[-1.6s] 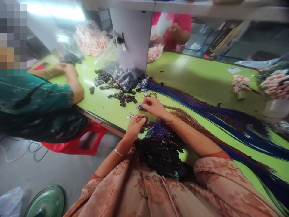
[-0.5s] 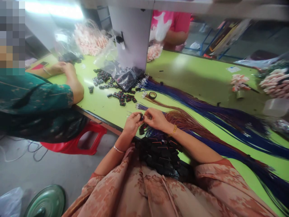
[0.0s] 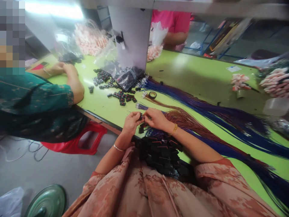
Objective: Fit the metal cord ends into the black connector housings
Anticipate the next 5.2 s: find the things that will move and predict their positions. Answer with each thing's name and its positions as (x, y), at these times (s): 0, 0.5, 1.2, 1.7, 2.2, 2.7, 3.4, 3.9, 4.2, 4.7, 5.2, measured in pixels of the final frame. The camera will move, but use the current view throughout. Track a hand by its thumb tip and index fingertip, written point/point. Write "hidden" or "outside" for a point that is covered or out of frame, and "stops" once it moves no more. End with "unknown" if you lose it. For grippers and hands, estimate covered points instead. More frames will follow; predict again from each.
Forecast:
black connector housing: hidden hidden hidden hidden (119, 103) (127, 110) (133, 114) (135, 115) (134, 116) (135, 114) (136, 113)
blue cord with metal tip: hidden hidden hidden hidden hidden (138, 114) (139, 117) (139, 118) (139, 119) (145, 120) (146, 121)
left hand: (141, 113)/(138, 115) (179, 145)/(176, 134) (197, 163)/(186, 152) (133, 107)/(135, 106) (122, 105)/(122, 101) (129, 113)/(128, 106) (133, 114)/(134, 110) (135, 115)/(135, 111) (135, 115)/(134, 113) (136, 114)/(135, 111) (137, 113)/(136, 110)
right hand: (145, 118)/(145, 119) (144, 115)/(145, 115) (137, 117)/(137, 117) (138, 117)/(137, 117) (139, 116)/(141, 117) (138, 114)/(139, 115) (138, 115)/(141, 118) (137, 116)/(140, 119) (137, 118)/(139, 120) (144, 101)/(144, 102) (141, 107)/(142, 109)

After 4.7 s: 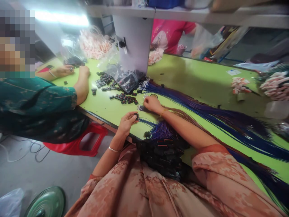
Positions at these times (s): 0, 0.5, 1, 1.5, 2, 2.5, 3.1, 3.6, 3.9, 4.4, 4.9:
purple cord with metal tip: (153, 112) (150, 112) (149, 117) (149, 118) (150, 116) (149, 117) (150, 118) (151, 122) (151, 121) (151, 121) hidden
brown cord with metal tip: hidden hidden hidden hidden hidden hidden hidden hidden (177, 109) (174, 108) (172, 116)
right hand: (146, 103)/(146, 104) (143, 109)/(143, 110) (144, 117)/(145, 117) (143, 117)/(144, 118) (144, 116)/(144, 117) (144, 117)/(144, 117) (143, 117)/(144, 118) (160, 102)/(160, 103) (156, 102)/(157, 104) (145, 99)/(145, 100) (144, 115)/(146, 116)

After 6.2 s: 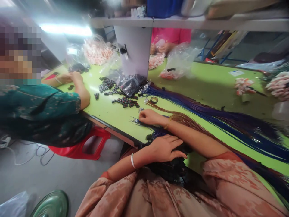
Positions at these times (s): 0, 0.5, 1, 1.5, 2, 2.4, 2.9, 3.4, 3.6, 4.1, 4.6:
black connector housing: hidden hidden (122, 110) (134, 117) (136, 118) (137, 120) (136, 119) (139, 117) stops
blue cord with metal tip: hidden hidden (143, 119) (142, 121) (142, 122) (143, 123) (147, 125) (149, 125) (149, 125) hidden hidden
left hand: (187, 159)/(188, 147) (126, 107)/(129, 106) (125, 112)/(124, 109) (134, 117)/(134, 113) (136, 118)/(136, 115) (137, 118)/(135, 117) (137, 119)/(136, 117) (139, 117)/(138, 115) stops
right hand: (143, 117)/(143, 119) (142, 121)/(142, 122) (142, 118)/(141, 119) (140, 119)/(142, 121) (139, 121)/(141, 122) (140, 122)/(140, 123) (149, 112)/(150, 112) (145, 110)/(145, 111) (144, 111)/(145, 112) (144, 118)/(147, 120) (144, 118)/(146, 121)

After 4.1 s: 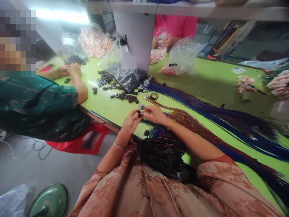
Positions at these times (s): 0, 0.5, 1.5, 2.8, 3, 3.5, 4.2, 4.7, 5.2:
purple cord with metal tip: (151, 115) (151, 116) (151, 121) hidden hidden hidden hidden hidden hidden
brown cord with metal tip: hidden hidden (175, 110) (174, 115) (173, 117) (174, 116) (174, 118) hidden hidden
left hand: (139, 114)/(138, 110) (140, 113)/(138, 111) (142, 113)/(140, 112) (140, 114)/(139, 112) (139, 114)/(139, 111) (139, 114)/(139, 111) (144, 114)/(142, 113) (193, 160)/(188, 139) (135, 101)/(137, 100)
right hand: (144, 114)/(146, 117) (143, 115)/(146, 117) (151, 102)/(151, 100) (146, 112)/(146, 113) (145, 112)/(147, 114) (145, 112)/(148, 115) (146, 115)/(146, 117) (142, 111)/(144, 114) (140, 117)/(141, 118)

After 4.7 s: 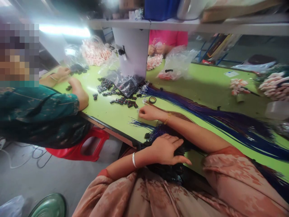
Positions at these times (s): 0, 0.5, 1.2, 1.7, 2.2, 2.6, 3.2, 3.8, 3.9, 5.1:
black connector housing: hidden hidden (124, 107) (123, 114) (131, 118) (134, 119) (135, 120) (135, 119) stops
left hand: (191, 162)/(186, 142) (134, 106)/(136, 104) (125, 108)/(122, 104) (122, 112)/(121, 108) (130, 118)/(130, 113) (133, 119)/(133, 115) (134, 119)/(133, 117) (136, 118)/(134, 116) (137, 118)/(134, 117) (137, 117)/(136, 115)
right hand: (141, 115)/(143, 118) (140, 121)/(141, 122) (142, 122)/(143, 122) (143, 120)/(143, 121) (138, 116)/(139, 117) (139, 119)/(139, 120) (139, 121)/(140, 122) (140, 121)/(140, 122) (139, 122)/(140, 123) (141, 116)/(142, 117)

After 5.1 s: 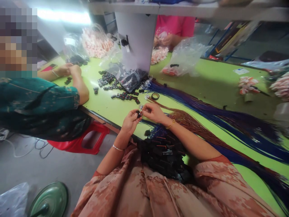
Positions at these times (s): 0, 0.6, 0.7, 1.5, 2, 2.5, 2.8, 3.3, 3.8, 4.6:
purple cord with metal tip: (151, 113) (150, 115) (150, 115) (150, 117) (151, 121) (152, 121) (152, 122) (152, 121) hidden hidden
brown cord with metal tip: hidden hidden hidden hidden (179, 111) (179, 111) (179, 111) (178, 111) (175, 116) (175, 118)
left hand: (138, 114)/(137, 111) (137, 114)/(137, 111) (138, 114)/(137, 111) (140, 114)/(138, 113) (141, 114)/(139, 111) (142, 114)/(141, 112) (143, 114)/(141, 112) (142, 115)/(141, 112) (141, 114)/(140, 112) (144, 115)/(142, 113)
right hand: (143, 113)/(144, 113) (143, 115)/(145, 117) (143, 115)/(145, 117) (143, 116)/(144, 117) (153, 103)/(152, 104) (155, 105)/(154, 103) (158, 101)/(157, 101) (147, 102)/(148, 104) (146, 113)/(148, 116) (147, 114)/(148, 117)

